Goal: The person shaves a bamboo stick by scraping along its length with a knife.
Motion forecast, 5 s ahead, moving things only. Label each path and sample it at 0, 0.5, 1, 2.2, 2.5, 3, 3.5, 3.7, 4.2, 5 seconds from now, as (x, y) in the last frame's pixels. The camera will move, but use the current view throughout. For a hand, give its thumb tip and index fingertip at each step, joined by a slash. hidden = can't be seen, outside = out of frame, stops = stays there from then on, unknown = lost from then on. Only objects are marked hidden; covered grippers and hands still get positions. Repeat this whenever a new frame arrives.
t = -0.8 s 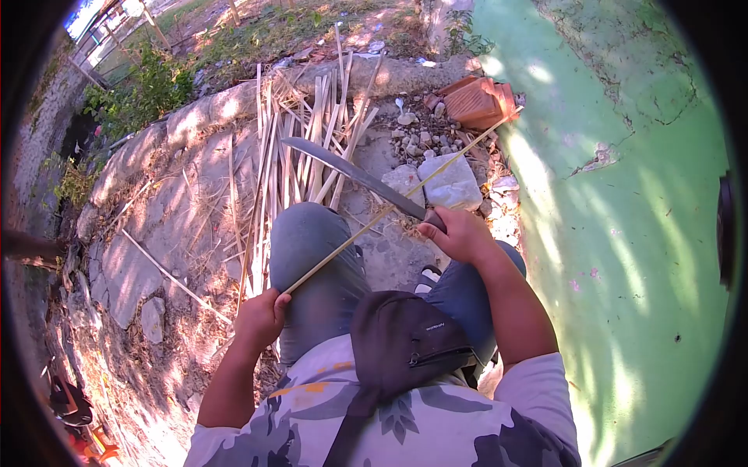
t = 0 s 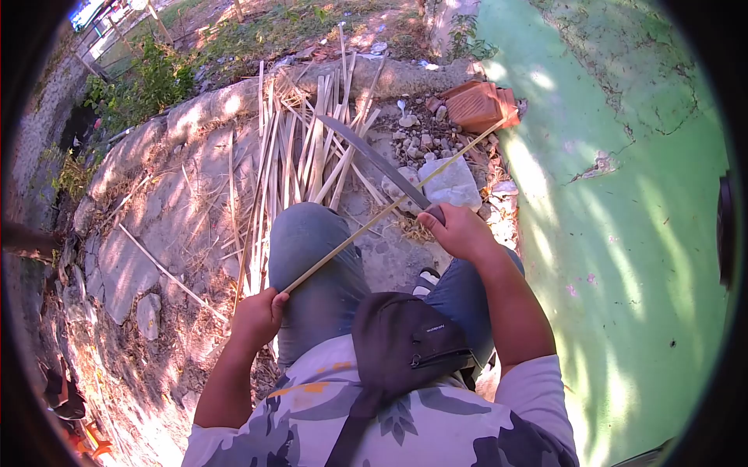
long knife with dark handle: (383, 165) (380, 178) (381, 172) (396, 149) (378, 168) (396, 146) (409, 131) (368, 172) (373, 190) (397, 163)
right hand: (421, 216)/(436, 218) (421, 227)/(437, 229) (428, 224)/(443, 225) (431, 205)/(446, 211) (432, 219)/(447, 216) (433, 199)/(444, 202) (438, 188)/(449, 194) (421, 221)/(439, 218) (429, 228)/(445, 226) (437, 211)/(449, 216)

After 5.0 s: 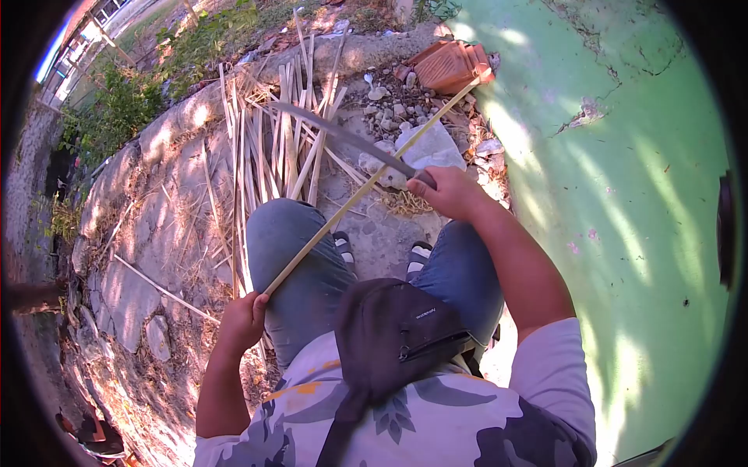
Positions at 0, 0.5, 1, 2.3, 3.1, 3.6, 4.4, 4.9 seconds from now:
long knife with dark handle: (356, 141) (345, 157) (336, 175) (357, 133) (355, 140) (339, 152) (320, 186) (342, 158)
thin yellowish bamboo stick: (375, 176) (374, 180) (373, 181) (366, 181) (364, 185) (366, 182) (366, 194) (363, 197)
right hand: (407, 186)/(424, 189) (399, 197)/(418, 198) (398, 206)/(415, 202) (419, 190)/(415, 182) (423, 192)/(422, 187) (414, 199)/(411, 193) (407, 215)/(402, 207) (420, 200)/(418, 193)

